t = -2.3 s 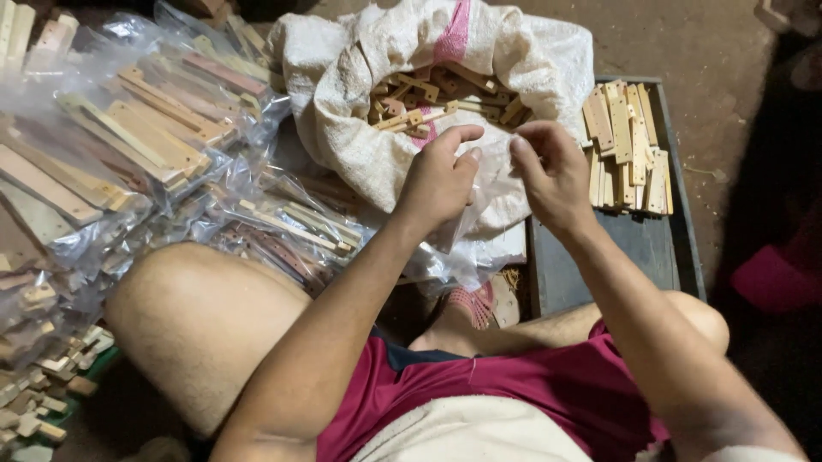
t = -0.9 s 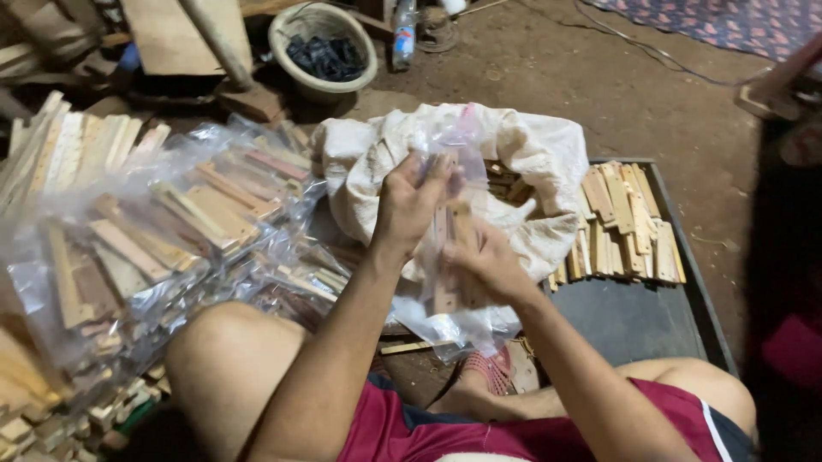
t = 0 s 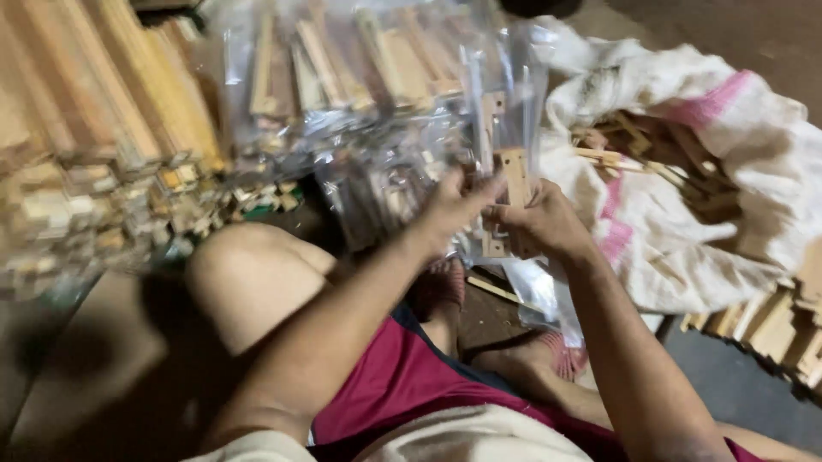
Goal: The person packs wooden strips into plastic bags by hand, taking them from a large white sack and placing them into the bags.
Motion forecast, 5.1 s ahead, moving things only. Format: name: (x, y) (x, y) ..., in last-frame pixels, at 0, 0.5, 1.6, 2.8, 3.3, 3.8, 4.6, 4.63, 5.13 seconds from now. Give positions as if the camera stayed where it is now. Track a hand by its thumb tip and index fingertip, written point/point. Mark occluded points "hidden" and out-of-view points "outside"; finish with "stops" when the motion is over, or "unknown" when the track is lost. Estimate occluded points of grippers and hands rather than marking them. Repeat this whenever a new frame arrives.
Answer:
clear plastic bag of wooden strips: (503, 167) (398, 202) (392, 194) (384, 194) stops
white woven sack with pink stripe: (674, 173) (674, 173) (674, 173) (674, 173) (674, 173) (674, 173) (630, 156) (630, 156) (627, 147)
left hand: (510, 175)/(497, 181) (401, 197)/(392, 202) (369, 199)/(356, 216) (400, 190)/(396, 197) (422, 153)/(414, 157) (453, 140)/(437, 136) (574, 161)/(522, 104) (555, 161)/(515, 111) (582, 155)/(589, 124)
right hand: (482, 222)/(496, 218) (399, 220)/(408, 198) (410, 238)/(409, 230) (615, 184)/(608, 149) (588, 205)/(586, 178) (611, 193)/(619, 159) (712, 235)/(736, 238) (725, 238)/(739, 240) (638, 169)/(634, 153)

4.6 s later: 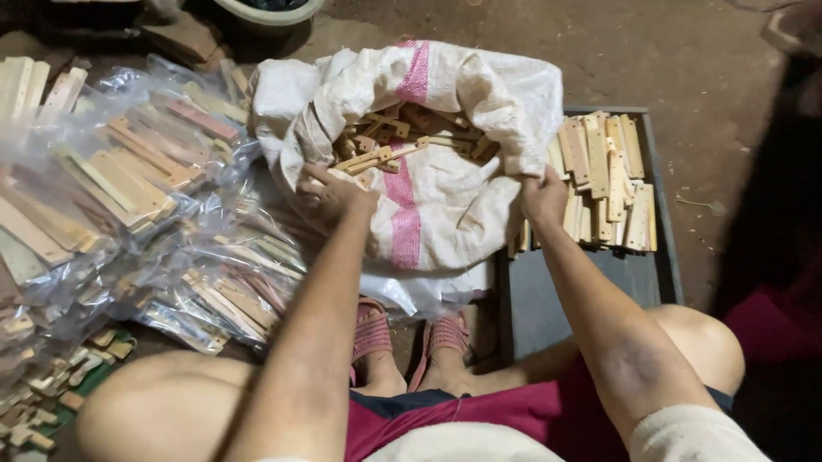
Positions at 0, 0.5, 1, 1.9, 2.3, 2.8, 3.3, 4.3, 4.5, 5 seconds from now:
white woven sack with pink stripe: (411, 154) (396, 145) (401, 129) (407, 144) stops
long clear plastic bag: hidden hidden hidden (407, 279) (440, 248) (415, 223) (429, 223) (446, 224) (437, 208) (418, 137)
left hand: (361, 187)/(297, 167) (375, 173)/(361, 147) (376, 147)/(351, 106) (363, 250)/(362, 251) (396, 227)/(452, 256) (396, 177)/(401, 188) (427, 207)/(424, 210) (425, 213)/(421, 213) (418, 202)/(416, 201) (410, 127)/(408, 120)
right hand: (524, 173)/(537, 168) (430, 157)/(419, 146) (392, 197)/(398, 187) (432, 255)/(440, 253) (468, 187)/(471, 231) (446, 234)/(451, 241) (452, 184)/(456, 228) (456, 201)/(456, 187) (559, 162)/(561, 158) (578, 208)/(594, 215)

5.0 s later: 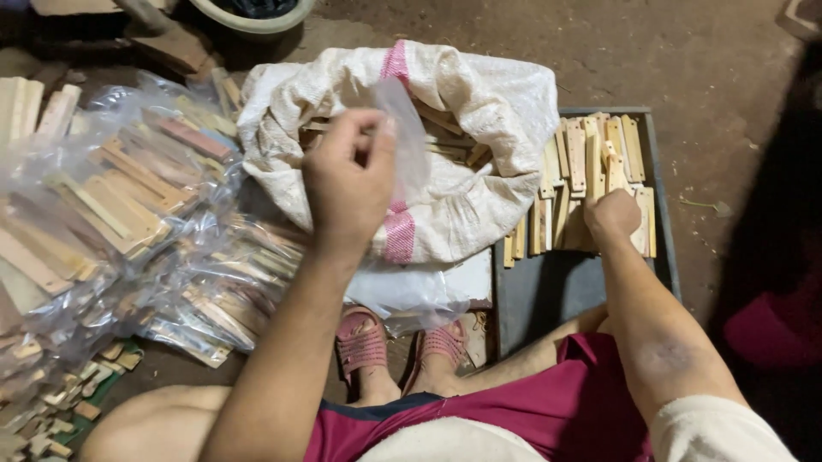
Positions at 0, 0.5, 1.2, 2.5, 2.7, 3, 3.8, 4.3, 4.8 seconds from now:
long clear plastic bag: (401, 141) (455, 165) (450, 169) (455, 175) (455, 181) (456, 192) (374, 235) (373, 265) (387, 259)
flat wooden strip with holes: (596, 173) (615, 134) (455, 153) hidden hidden hidden hidden hidden hidden
flat wooden strip with holes: hidden hidden hidden (590, 166) (485, 176) (458, 164) hidden hidden hidden
long narrow notched wooden strip: hidden hidden hidden hidden hidden hidden (376, 158) (376, 158) (394, 151)
left hand: (392, 131)/(390, 123) (443, 157)/(439, 158) (448, 151)/(450, 148) (433, 158)/(434, 159) (440, 162)/(440, 164) (442, 170)/(444, 166) (337, 203)/(342, 195) (340, 254)/(344, 248) (348, 252)/(353, 246)
right hand: (589, 202)/(605, 209) (656, 156)/(655, 155) (460, 173)/(464, 168) (642, 170)/(640, 172) (525, 173)/(520, 172) (475, 167)/(482, 183) (481, 170)/(480, 167) (391, 165)/(397, 142) (435, 170)/(442, 173)

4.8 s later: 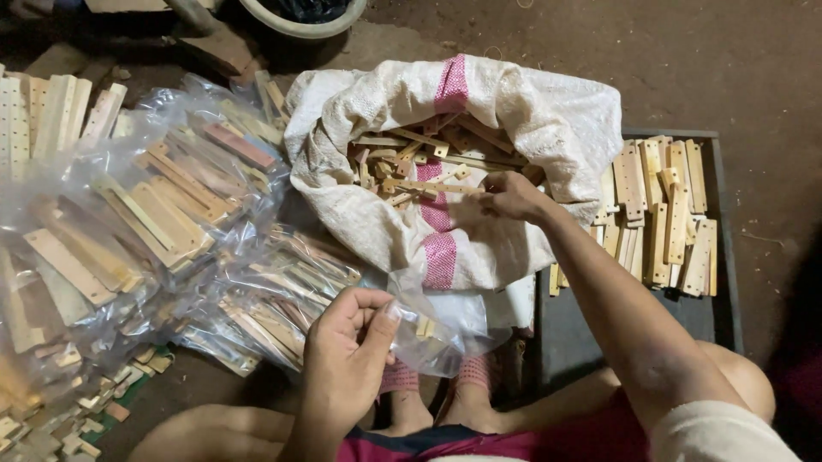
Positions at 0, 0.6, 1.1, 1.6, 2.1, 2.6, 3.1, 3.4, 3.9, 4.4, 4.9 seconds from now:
long clear plastic bag: (437, 327) (433, 309) (462, 320) (458, 302) (455, 298) (450, 290) (459, 313) (450, 310) (455, 293) (484, 279) (516, 226)
long narrow notched wooden strip: (439, 189) (566, 314) (454, 343) hidden hidden hidden hidden hidden hidden hidden hidden
long narrow notched wooden strip: hidden (433, 193) (433, 193) (433, 193) (432, 186) (487, 174) (490, 382) (446, 318) hidden hidden hidden
left hand: (396, 318)/(400, 309) (418, 281)/(417, 284) (448, 290)/(448, 294) (430, 282)/(433, 283) (425, 286)/(425, 286) (430, 274)/(430, 279) (444, 277)/(442, 285) (440, 273)/(444, 276) (439, 271)/(444, 273) (451, 262)/(459, 261) (413, 300)/(401, 267)
right hand: (478, 202)/(484, 204) (692, 296)/(684, 283) (468, 278)/(473, 277) (480, 194)/(479, 182) (470, 176)/(470, 169) (566, 178)/(556, 174) (559, 296)/(543, 274) (465, 279)/(465, 270) (454, 261)/(459, 257) (457, 314)/(488, 204) (453, 294)/(446, 246)

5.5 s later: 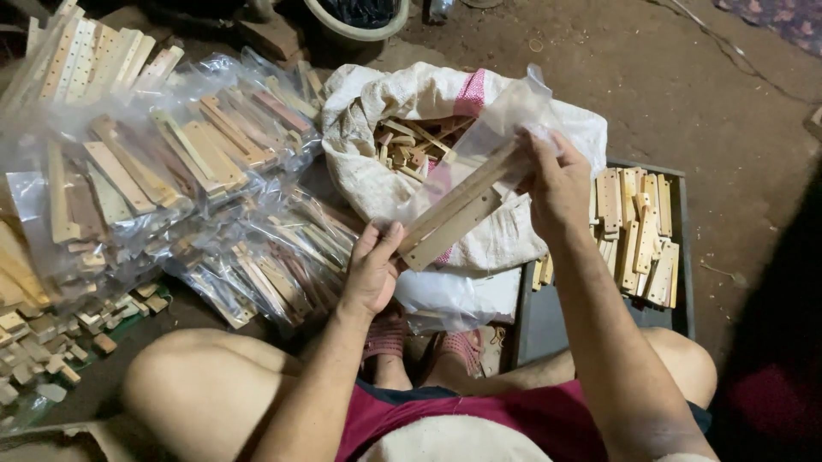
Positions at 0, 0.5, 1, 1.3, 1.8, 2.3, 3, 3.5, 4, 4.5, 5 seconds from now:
long clear plastic bag: (473, 180) (442, 192) (443, 166) (377, 199) (284, 274) (276, 250) (293, 259) stops
long clear plastic bag: hidden hidden hidden hidden hidden hidden (434, 288) (449, 283) (400, 244) (411, 249) (374, 244)
left hand: (399, 219)/(393, 228) (357, 226)/(353, 235) (373, 226)/(368, 230) (373, 236)/(358, 224) (284, 260)/(277, 267) (283, 258)/(277, 257) (376, 254)/(375, 258) (412, 258)/(419, 287) (390, 217)/(394, 210) (399, 201)/(399, 199) (286, 202)/(289, 206)
right hand: (528, 130)/(523, 153) (532, 131)/(551, 86) (429, 214)/(442, 193) (385, 259)/(384, 253) (313, 294)/(315, 285) (315, 271)/(314, 255) (468, 281)/(469, 286) (478, 243)/(482, 253) (435, 329)/(441, 293) (451, 296)/(477, 221) (459, 262)/(455, 264)

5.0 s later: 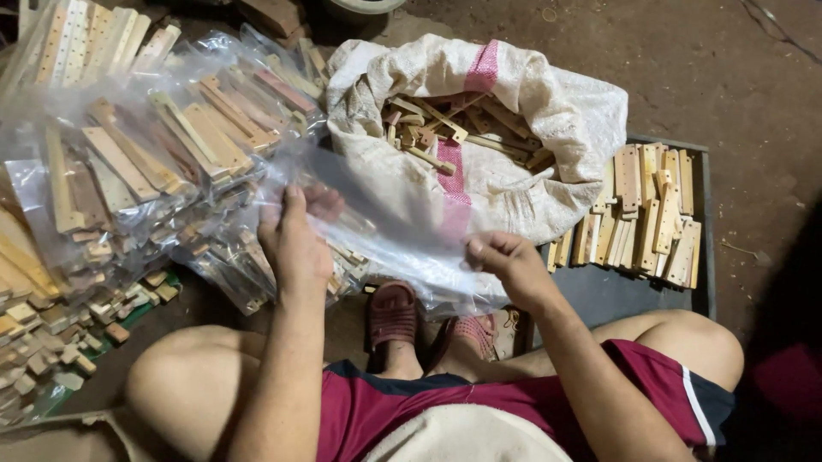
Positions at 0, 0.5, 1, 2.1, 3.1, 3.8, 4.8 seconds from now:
long clear plastic bag: (379, 231) (465, 245) (474, 254) (458, 231) (463, 236) (460, 230) (489, 222)
flat wooden strip with holes: hidden hidden hidden (614, 236) (608, 223) (668, 179) (494, 192)
left hand: (287, 188)/(290, 193) (481, 247)/(456, 205) (473, 230)/(467, 221) (444, 205)/(441, 191) (453, 222)/(451, 207) (449, 203)/(446, 206) (474, 207)/(474, 200)
right hand: (467, 248)/(463, 251) (469, 218)/(488, 248) (481, 224)/(491, 253) (583, 268)/(586, 268) (580, 255)/(591, 261) (737, 203)/(727, 202) (490, 204)/(496, 174)

